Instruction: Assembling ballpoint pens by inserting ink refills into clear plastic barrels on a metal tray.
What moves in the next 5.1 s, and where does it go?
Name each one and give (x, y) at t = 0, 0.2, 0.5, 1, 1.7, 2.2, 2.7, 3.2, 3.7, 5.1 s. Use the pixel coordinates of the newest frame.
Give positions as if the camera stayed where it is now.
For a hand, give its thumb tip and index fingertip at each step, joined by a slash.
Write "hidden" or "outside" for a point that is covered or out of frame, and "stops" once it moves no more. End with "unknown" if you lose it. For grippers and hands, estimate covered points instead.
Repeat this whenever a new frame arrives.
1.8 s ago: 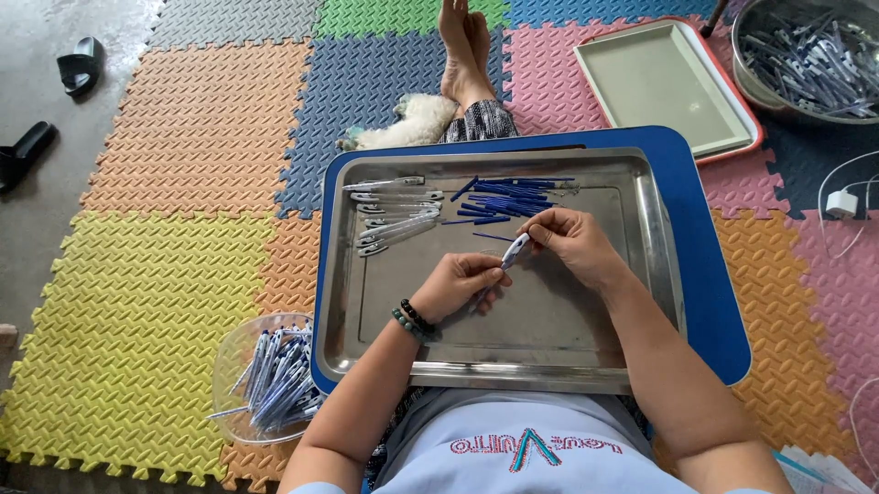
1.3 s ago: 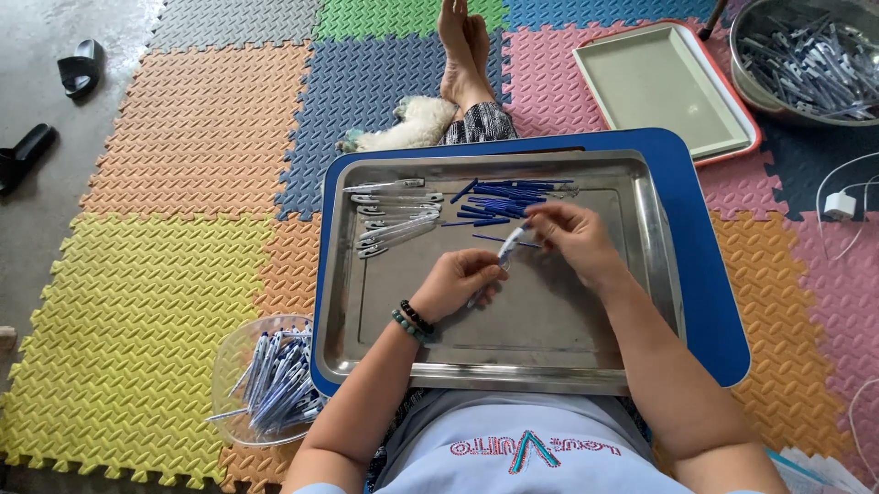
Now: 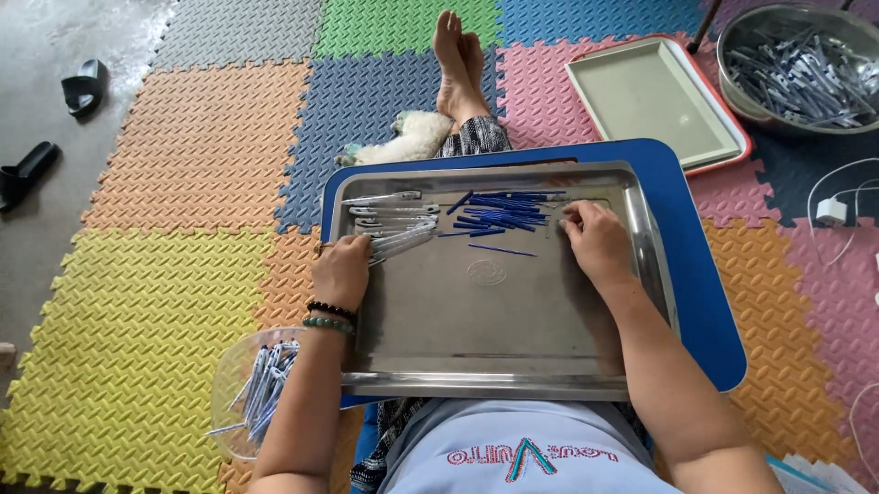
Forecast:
clear pen barrel with white clip: (400, 247) (402, 245) (402, 245) (487, 296) (489, 295) (487, 296) (474, 286) (476, 288) (485, 293) (478, 289)
thin blue ink refill: (503, 251) (503, 251) (503, 251) (503, 251) (503, 251) (503, 251) (497, 251) (511, 243) (522, 224) hidden
left hand: (367, 252)/(369, 242) (371, 254)/(369, 245) (391, 243)/(383, 229) (492, 273)/(493, 251) (495, 282)/(493, 266) (493, 280)/(494, 269) (473, 263)/(477, 245) (480, 271)/(479, 242) (495, 284)/(498, 262) (477, 268)/(481, 244)
right hand: (566, 223)/(567, 213) (564, 220)/(561, 216) (558, 219)/(561, 217) (515, 237)/(520, 232) (500, 262)/(502, 257) (501, 262)/(498, 260) (503, 259)/(505, 252) (513, 245)/(510, 234) (524, 231)/(550, 181) (525, 231)/(527, 229)

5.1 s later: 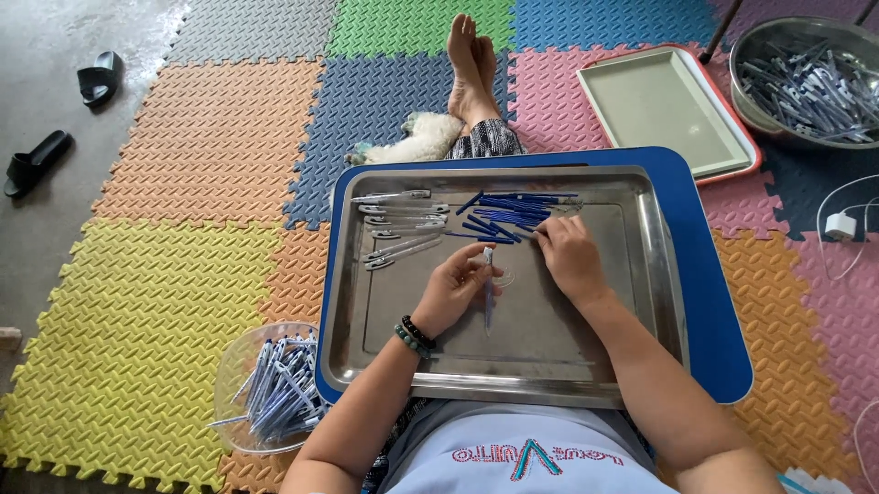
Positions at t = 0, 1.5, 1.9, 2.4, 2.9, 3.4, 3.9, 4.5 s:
clear pen barrel with white clip: (489, 290) (499, 294) (497, 295) (501, 280) stops
left hand: (486, 269)/(491, 246) (503, 294)/(509, 268) (501, 295)/(509, 273) (497, 290)/(505, 280) (498, 292)/(507, 282) (497, 286)/(506, 278) stops
right hand: (535, 234)/(536, 232) (514, 254)/(518, 225) (516, 251)/(519, 237) (529, 237)/(529, 231) (538, 230)/(530, 237) (532, 232)/(526, 243) (533, 237)/(523, 242) (537, 232)/(526, 233)

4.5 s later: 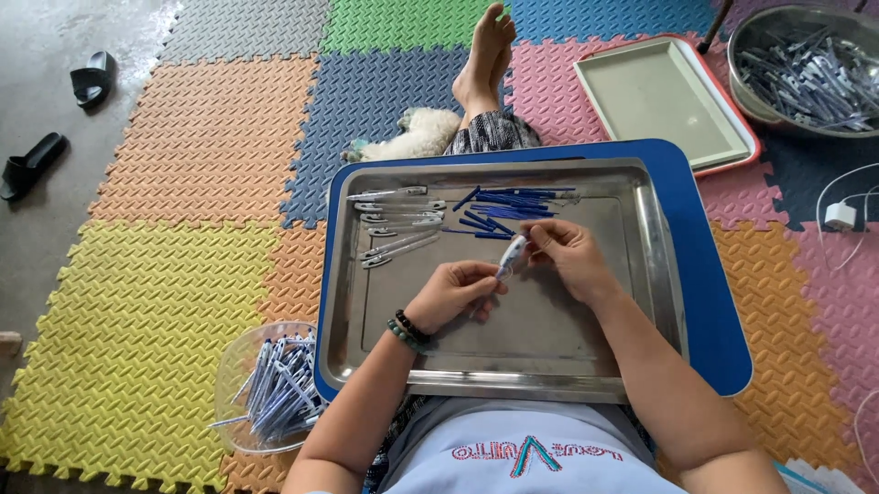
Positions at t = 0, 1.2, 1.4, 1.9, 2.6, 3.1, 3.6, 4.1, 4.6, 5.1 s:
clear pen barrel with white clip: hidden (402, 251) (402, 251) (402, 251) (408, 245) (406, 248) (482, 224) (489, 282) (486, 287) (482, 286)
left hand: (492, 282)/(500, 274) (332, 246)/(320, 230) (352, 231)/(339, 214) (361, 238)/(345, 209) (384, 260)/(390, 246) (386, 258)/(386, 253) (469, 237)/(466, 222) (502, 258)/(503, 246) (500, 261)/(503, 249) (487, 255)/(497, 237)
right hand: (534, 228)/(524, 229) (561, 195)/(555, 186) (573, 191)/(567, 185) (587, 218)/(591, 201) (597, 235)/(600, 230) (592, 240)/(596, 236) (597, 226)/(604, 216) (523, 235)/(525, 225) (507, 249)/(508, 249) (561, 209)/(563, 198)

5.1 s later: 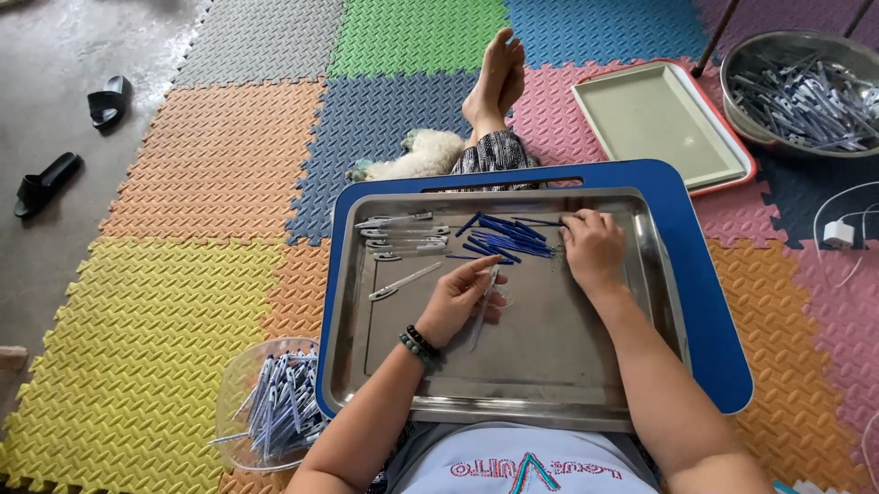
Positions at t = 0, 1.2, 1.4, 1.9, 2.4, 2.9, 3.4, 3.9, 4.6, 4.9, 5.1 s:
thin blue ink refill: (545, 222) (533, 256) (530, 257) (539, 263) (535, 260) hidden hidden hidden hidden hidden hidden
left hand: (488, 277)/(498, 259) (491, 290)/(501, 271) (489, 290)/(499, 266) (500, 296)/(512, 276) (497, 297)/(509, 277) (499, 297)/(509, 278) (470, 268)/(477, 245) (477, 277)/(482, 253) (489, 293)/(492, 265) (494, 301)/(501, 274) (499, 307)/(508, 278)
right hand: (561, 231)/(564, 220) (549, 248)/(556, 236) (553, 244)/(561, 232) (562, 241)/(568, 232) (562, 236)/(566, 229) (513, 275)/(515, 271) (510, 259)/(511, 256) (515, 268)/(509, 259) (531, 271)/(515, 253) (526, 267)/(522, 235) (523, 257)/(529, 227)

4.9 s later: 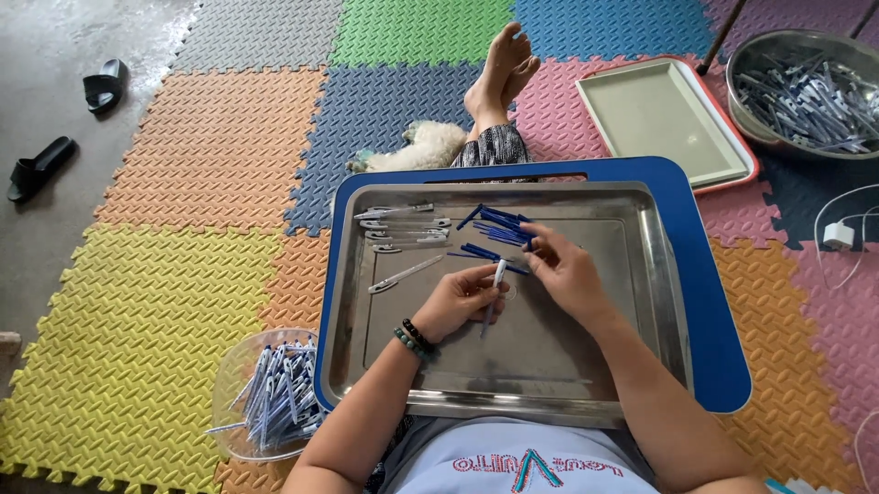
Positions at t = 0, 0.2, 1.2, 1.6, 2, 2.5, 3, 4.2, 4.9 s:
left hand: (495, 294)/(502, 267) (500, 299)/(509, 271) (500, 296)/(510, 272) (501, 296)/(509, 272) (501, 294)/(509, 271) (497, 294)/(506, 280) (495, 293)/(505, 281) (407, 257)/(408, 239) (294, 288)/(289, 274)
right hand: (528, 259)/(524, 227) (526, 250)/(532, 219) (520, 255)/(524, 230) (516, 260)/(516, 237) (515, 259)/(515, 239) (533, 238)/(528, 239) (527, 243)/(520, 249) (573, 216)/(572, 216) (576, 250)/(578, 246)

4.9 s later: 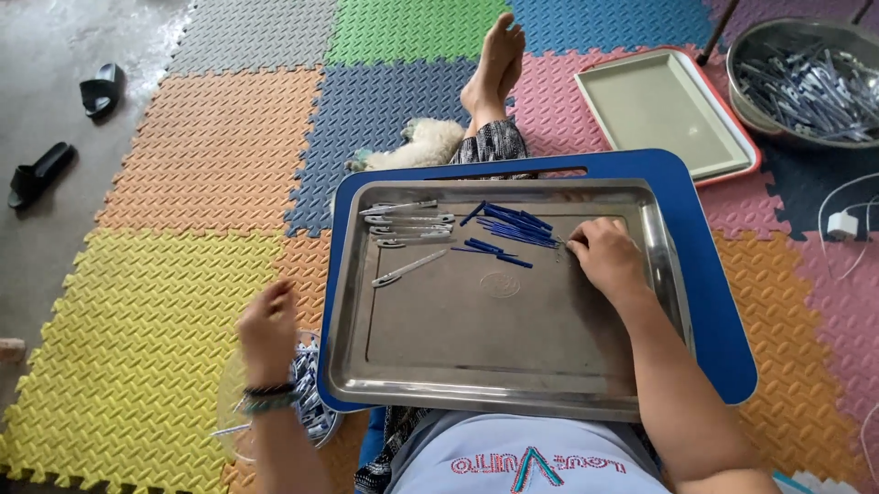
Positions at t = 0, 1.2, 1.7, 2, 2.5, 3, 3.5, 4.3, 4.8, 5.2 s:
clear pen barrel with white clip: (409, 268) (459, 272) (479, 293) (478, 293) (486, 305) (489, 313) (488, 306) (479, 308) (480, 312) (486, 316)
left hand: (291, 295)/(285, 281) (468, 245)/(466, 237) (488, 268)/(487, 261) (486, 274)/(485, 261) (501, 289)/(503, 271) (503, 291)/(504, 274) (501, 288)/(501, 270) (493, 285)/(497, 263) (498, 289)/(501, 264) (499, 298)/(506, 271)
right hand: (572, 244)/(574, 239) (568, 242)/(569, 235) (558, 253)/(560, 249) (554, 236)/(557, 235) (506, 261)/(511, 261) (501, 266)/(509, 266) (506, 262)/(507, 264) (520, 255)/(523, 253) (520, 250)/(527, 216) (522, 248)/(538, 202)

